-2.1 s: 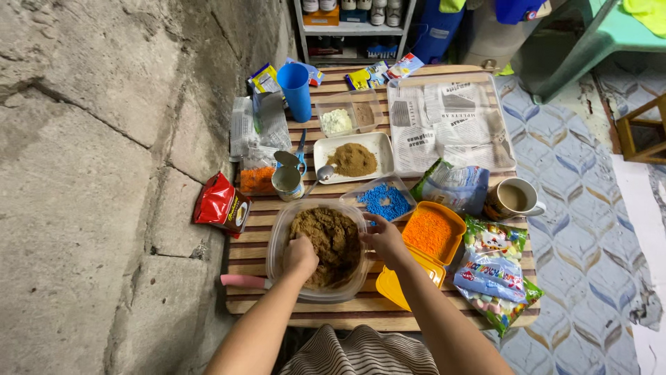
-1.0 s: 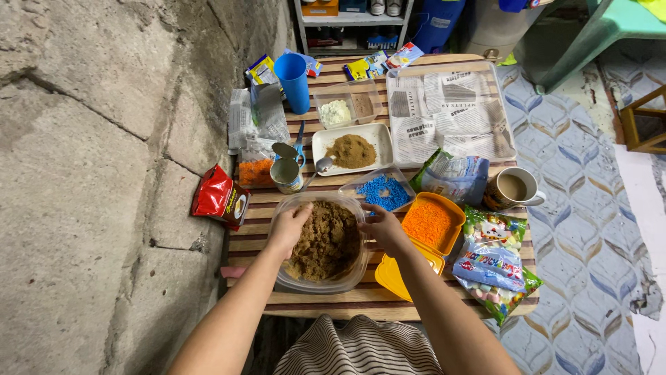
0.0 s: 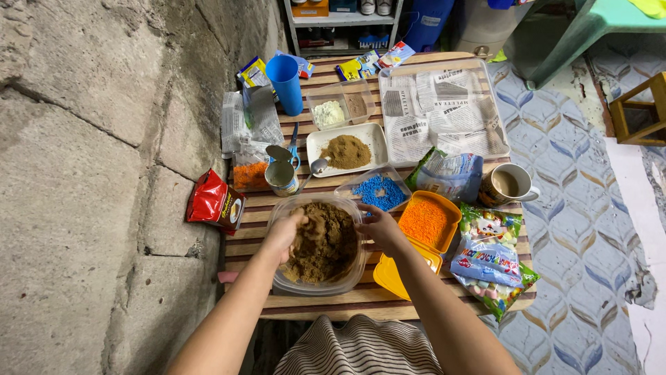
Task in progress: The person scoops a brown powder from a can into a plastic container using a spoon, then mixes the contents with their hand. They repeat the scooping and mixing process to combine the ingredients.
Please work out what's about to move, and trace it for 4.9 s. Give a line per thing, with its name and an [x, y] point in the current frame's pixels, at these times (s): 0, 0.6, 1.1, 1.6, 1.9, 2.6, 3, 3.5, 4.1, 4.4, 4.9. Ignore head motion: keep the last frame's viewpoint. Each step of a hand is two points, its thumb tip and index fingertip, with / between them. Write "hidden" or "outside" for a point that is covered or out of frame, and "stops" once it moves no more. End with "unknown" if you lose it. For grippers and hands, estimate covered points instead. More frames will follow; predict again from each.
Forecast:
left hand: [301, 210]/[310, 220] [327, 232]/[326, 224] [343, 254]/[327, 261] [320, 228]/[297, 209] [330, 238]/[314, 228] [320, 241]/[306, 239] [292, 223]/[287, 233] [313, 211]/[298, 218] [328, 267]/[325, 247] [305, 270]/[321, 267] [346, 268]/[313, 270]

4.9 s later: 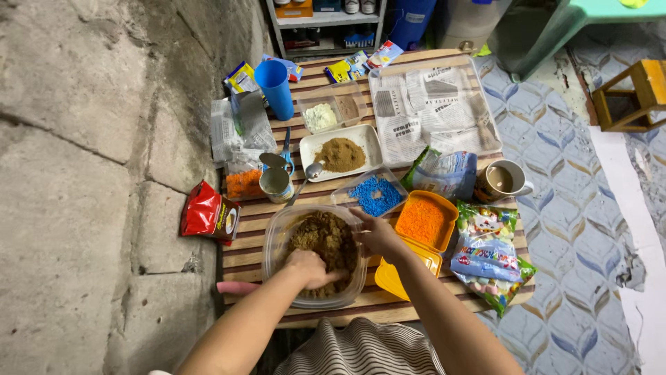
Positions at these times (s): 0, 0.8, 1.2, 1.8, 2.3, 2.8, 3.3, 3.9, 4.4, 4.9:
brown crumbly dough: [321, 251] [326, 254] [330, 257] [330, 257] [327, 256] [324, 261] [331, 256] [332, 265] [328, 262] [324, 258]
left hand: [348, 276]/[314, 279] [312, 217]/[304, 217] [335, 230]/[310, 228] [335, 281]/[337, 256] [356, 296]/[326, 278] [347, 281]/[332, 280] [312, 238]/[282, 243] [336, 237]/[323, 222] [339, 284]/[342, 272] [356, 283]/[322, 284]
right hand: [357, 237]/[353, 209] [358, 254]/[357, 231] [364, 246]/[355, 220] [363, 241]/[358, 229] [358, 243]/[355, 232] [355, 245]/[355, 233] [367, 246]/[358, 215] [360, 246]/[348, 222] [357, 241]/[353, 219] [361, 247]/[352, 220]

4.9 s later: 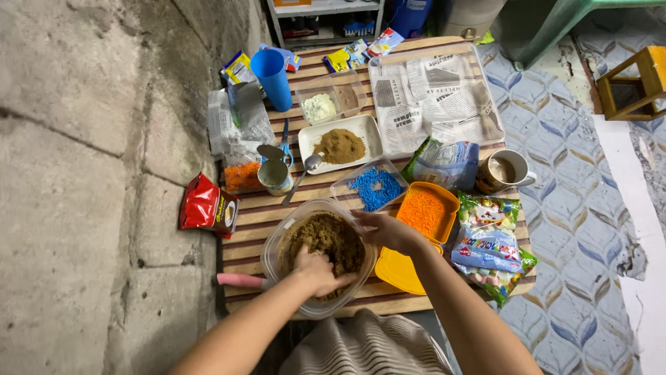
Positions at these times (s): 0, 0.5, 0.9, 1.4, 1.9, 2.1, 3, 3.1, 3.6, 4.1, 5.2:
left hand: [357, 275]/[323, 276] [315, 264]/[324, 256] [314, 258]/[322, 247] [296, 243]/[289, 238] [306, 215]/[297, 216] [317, 214]/[311, 211] [347, 284]/[320, 263] [349, 275]/[319, 265] [309, 231]/[291, 226] [324, 216]/[307, 209] [346, 296]/[324, 268]
right hand: [362, 239]/[353, 212] [365, 246]/[362, 231] [366, 247]/[363, 236] [364, 244]/[357, 208] [363, 246]/[349, 208] [361, 244]/[351, 206] [358, 241]/[348, 209] [359, 239]/[348, 208] [362, 243]/[370, 218] [358, 236]/[355, 209] [357, 228]/[352, 204]

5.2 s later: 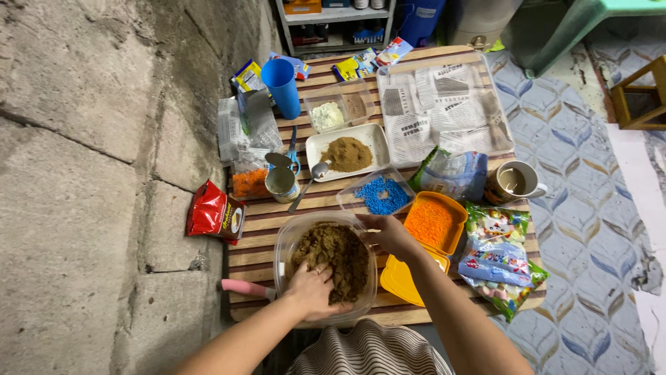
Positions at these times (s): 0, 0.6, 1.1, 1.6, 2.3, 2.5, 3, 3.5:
left hand: [352, 308]/[330, 278] [331, 294]/[327, 288] [306, 248]/[302, 238] [327, 225]/[312, 226] [340, 279]/[339, 258] [345, 298]/[344, 276] [360, 287]/[333, 280] [328, 276]/[341, 269]
right hand: [362, 239]/[358, 215] [364, 237]/[361, 218] [365, 270]/[369, 235] [370, 260]/[359, 232] [364, 251]/[361, 222] [366, 249]/[363, 221] [366, 254]/[356, 226] [367, 236]/[366, 220]

